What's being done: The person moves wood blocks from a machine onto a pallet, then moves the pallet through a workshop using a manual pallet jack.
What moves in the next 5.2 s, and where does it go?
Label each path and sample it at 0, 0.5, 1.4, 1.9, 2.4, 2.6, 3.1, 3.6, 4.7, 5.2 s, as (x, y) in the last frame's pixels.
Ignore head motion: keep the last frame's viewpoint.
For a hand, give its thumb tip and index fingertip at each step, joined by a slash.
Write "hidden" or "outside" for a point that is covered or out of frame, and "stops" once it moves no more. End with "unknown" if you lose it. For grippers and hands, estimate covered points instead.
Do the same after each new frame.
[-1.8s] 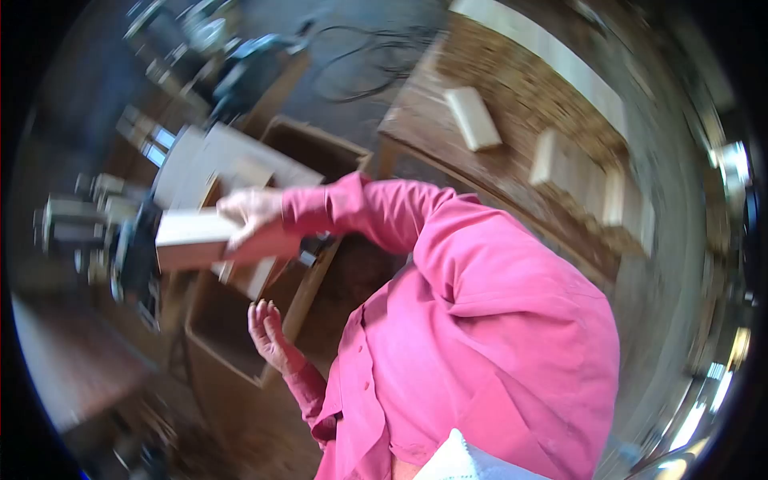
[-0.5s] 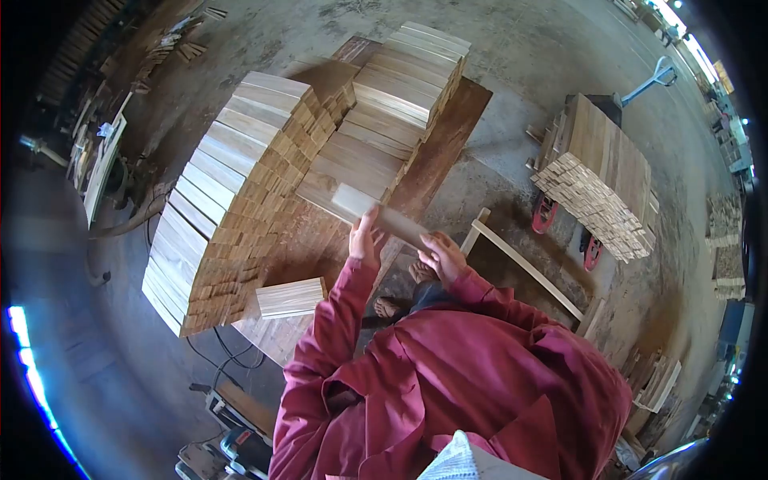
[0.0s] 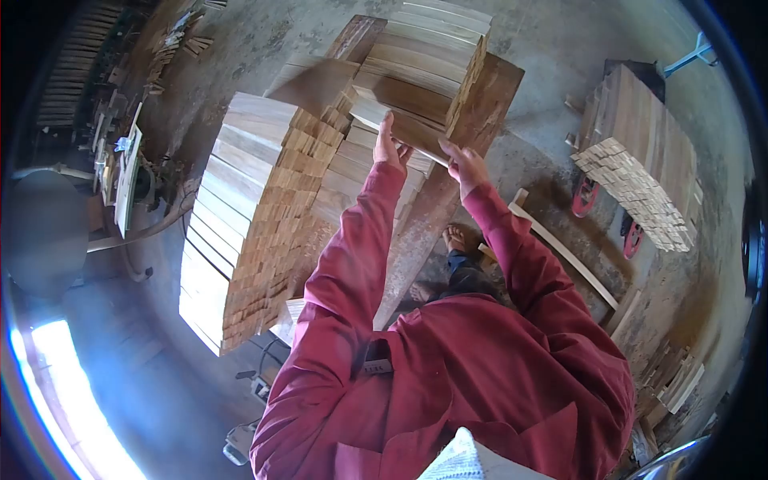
bundle of short wooden slats: (402, 130) (393, 120) (392, 114) (392, 114) (392, 114) (392, 114) (392, 114) (392, 114) hidden hidden
bundle of short wooden slats: (289, 322) (289, 322) (289, 322) (312, 315) (376, 241) (399, 170) (389, 133) (392, 125) hidden hidden
left hand: (390, 117)/(394, 126) (381, 104)/(385, 121) (311, 342)/(298, 344) (323, 341)/(320, 338) (364, 241)/(371, 234) (385, 159)/(392, 163) (369, 114)/(379, 119) (363, 120)/(371, 123) (521, 322)/(516, 311) (589, 370)/(583, 360)
right hand: (446, 144)/(452, 154) (432, 118)/(437, 135) (361, 331)/(339, 296) (341, 331)/(326, 296) (419, 263)/(409, 249) (442, 192)/(444, 179) (419, 133)/(433, 130) (447, 155)/(471, 144) (520, 409)/(522, 409) (544, 428)/(538, 429)

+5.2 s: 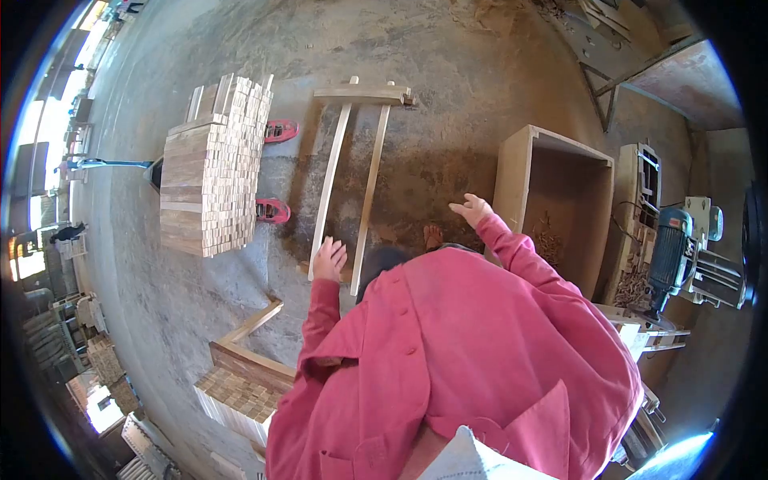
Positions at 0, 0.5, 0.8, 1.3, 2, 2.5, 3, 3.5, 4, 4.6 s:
thick bundle of pale wooden slats: (362, 96) (362, 96) (362, 96) (363, 101) (387, 122) (587, 191) (644, 395) (645, 380) (650, 332) (594, 323)
left hand: (326, 239)/(331, 238) (350, 121)/(353, 136) (354, 93)/(357, 107) (353, 90)/(357, 97) (390, 109)/(391, 112) (559, 221)/(575, 200) (611, 438)/(628, 430) (595, 420)/(616, 413) (663, 344)/(665, 338) (615, 300)/(614, 302)
right hand: (452, 207)/(469, 195) (488, 244)/(493, 241) (471, 238)/(474, 246) (455, 234)/(458, 249) (445, 189)/(469, 186) (503, 241)/(557, 236) (582, 391)/(609, 420) (581, 389)/(605, 404) (589, 378)/(614, 393) (567, 373)/(596, 381)

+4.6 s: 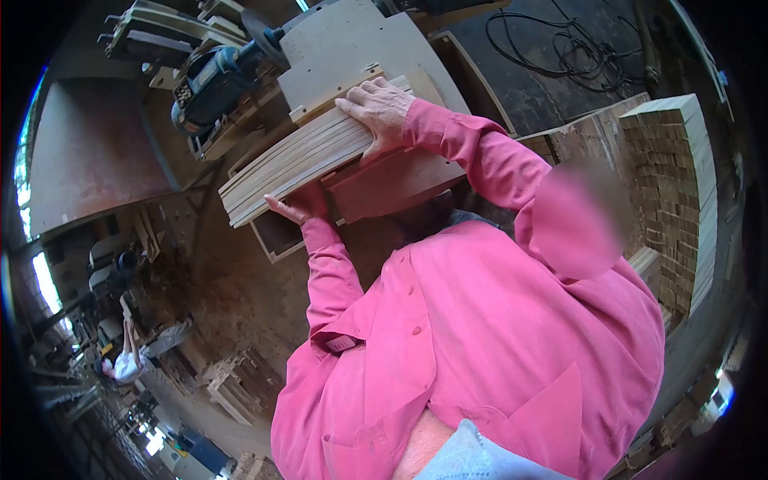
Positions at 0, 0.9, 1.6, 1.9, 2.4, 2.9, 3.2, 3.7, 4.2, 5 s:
thick bundle of pale wooden slats: (312, 152) (316, 155) (311, 155) (290, 129) (265, 46) (272, 6) outside (303, 28) (329, 75) (610, 163)
bundle of short pale wooden slats: hidden hidden hidden hidden hidden (216, 46) (218, 72) (290, 231) (285, 270) (338, 149)
sliding saw table with wooden fences: (374, 108) (374, 108) (373, 106) (349, 78) (316, 17) outside outside (323, 24) (351, 67) (371, 94)
left hand: (262, 200)/(273, 166) (222, 208)/(229, 199) (277, 206)/(251, 160) (265, 176)/(242, 134) (236, 92)/(221, 58) (227, 59)/(213, 33) (232, 88)/(201, 71) (310, 235)/(273, 229) (308, 274)/(267, 266) (355, 183)/(309, 137)
right hand: (369, 155)/(344, 99) (364, 170)/(344, 101) (363, 164)/(340, 107) (348, 133)/(325, 75) (299, 47)/(288, 2) (283, 15)/outside (285, 18)/outside (304, 56)/(295, 9) (345, 102)/(323, 49) (597, 162)/(622, 185)

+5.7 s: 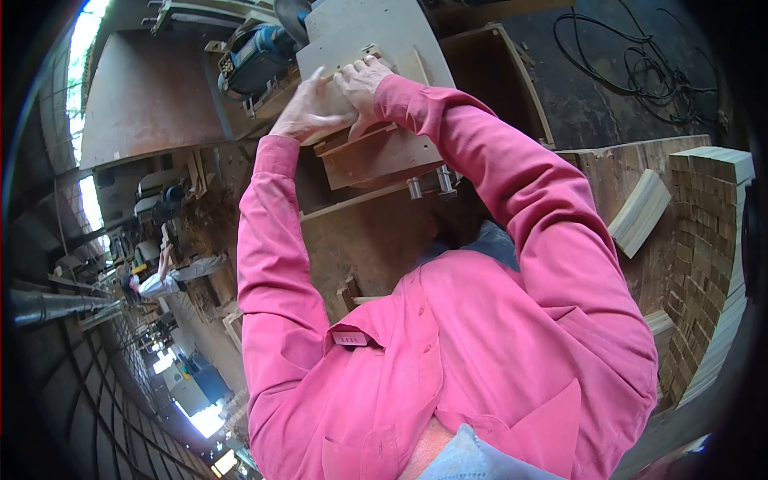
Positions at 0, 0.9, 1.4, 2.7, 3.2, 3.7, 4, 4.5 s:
bundle of short pale wooden slats: (342, 100) (348, 104) (348, 99) outside (326, 24) (336, 65) (318, 93) (561, 269)
sliding saw table with wooden fences: (374, 86) (374, 86) (369, 86) outside (345, 13) (346, 63) (378, 70) (378, 70)
left hand: (341, 119)/(319, 72) (289, 117)/(301, 109) (278, 187)/(290, 177) (395, 313)/(392, 315) (373, 277)/(370, 275) (350, 265)/(347, 259) (330, 248)/(328, 235) (551, 293)/(562, 274)
right hand: (354, 128)/(343, 72) (348, 148)/(328, 85) (339, 136)/(319, 83) (308, 11)/outside (320, 53)/(308, 8) (328, 97)/(314, 48) (318, 143)/(323, 83) (566, 316)/(562, 287)

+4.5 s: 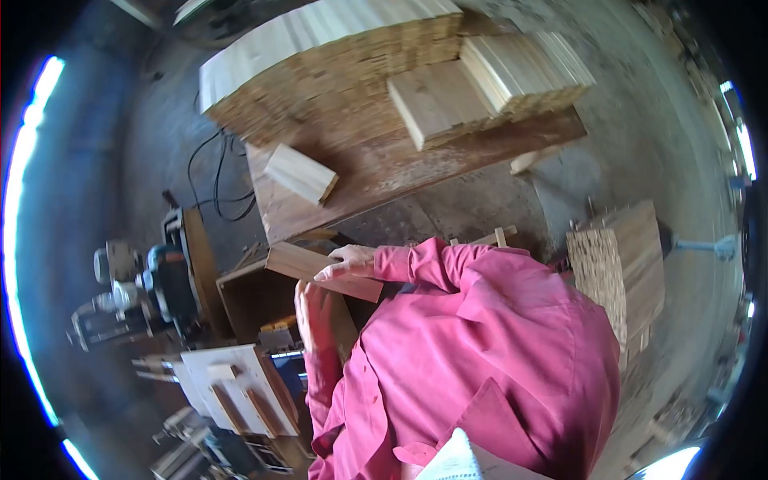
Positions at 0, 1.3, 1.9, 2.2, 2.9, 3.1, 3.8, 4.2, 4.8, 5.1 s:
thick bundle of pale wooden slats: (300, 174) (300, 174) (300, 174) (300, 174) (339, 144) (396, 110) (466, 80) (465, 79) hidden hidden
bundle of short pale wooden slats: (324, 271) (476, 84) (471, 83) (471, 83) (471, 83) (471, 83) (471, 83) hidden hidden hidden
left hand: (308, 299)/(306, 285) (485, 68)/(477, 79) (458, 83)/(444, 84) (325, 143)/(288, 152) (344, 131)/(333, 129) (401, 100)/(394, 91) (472, 73)/(466, 79) (450, 70)/(444, 83) (466, 171)/(479, 165) (469, 249)/(481, 242)
right hand: (324, 279)/(329, 272) (501, 98)/(493, 107) (500, 109)/(494, 119) (478, 161)/(481, 174) (397, 178)/(400, 176) (421, 151)/(423, 157) (489, 105)/(484, 107) (490, 103)/(491, 100) (412, 355)/(402, 366) (396, 359)/(387, 367)

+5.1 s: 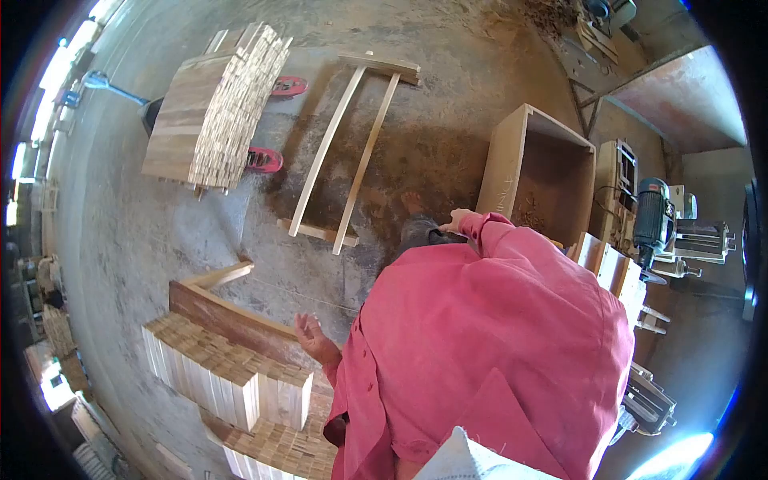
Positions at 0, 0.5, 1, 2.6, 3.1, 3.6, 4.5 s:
thin bundle of long wooden slats: (379, 66) (379, 66) (379, 66) (374, 68) (366, 59) (348, 64) (226, 68)
left hand: (308, 320)/(295, 315) (355, 258)/(343, 258) (349, 156)/(338, 162) (390, 121)/(388, 132) (371, 58)/(368, 70) (338, 57)/(342, 65) (411, 197)/(420, 210)
right hand: (440, 232)/(455, 221) (452, 135)/(463, 135) (466, 119)/(478, 125) (379, 62)/(382, 64) (375, 48)/(375, 54) (376, 38)/(372, 47) (217, 84)/(216, 80)

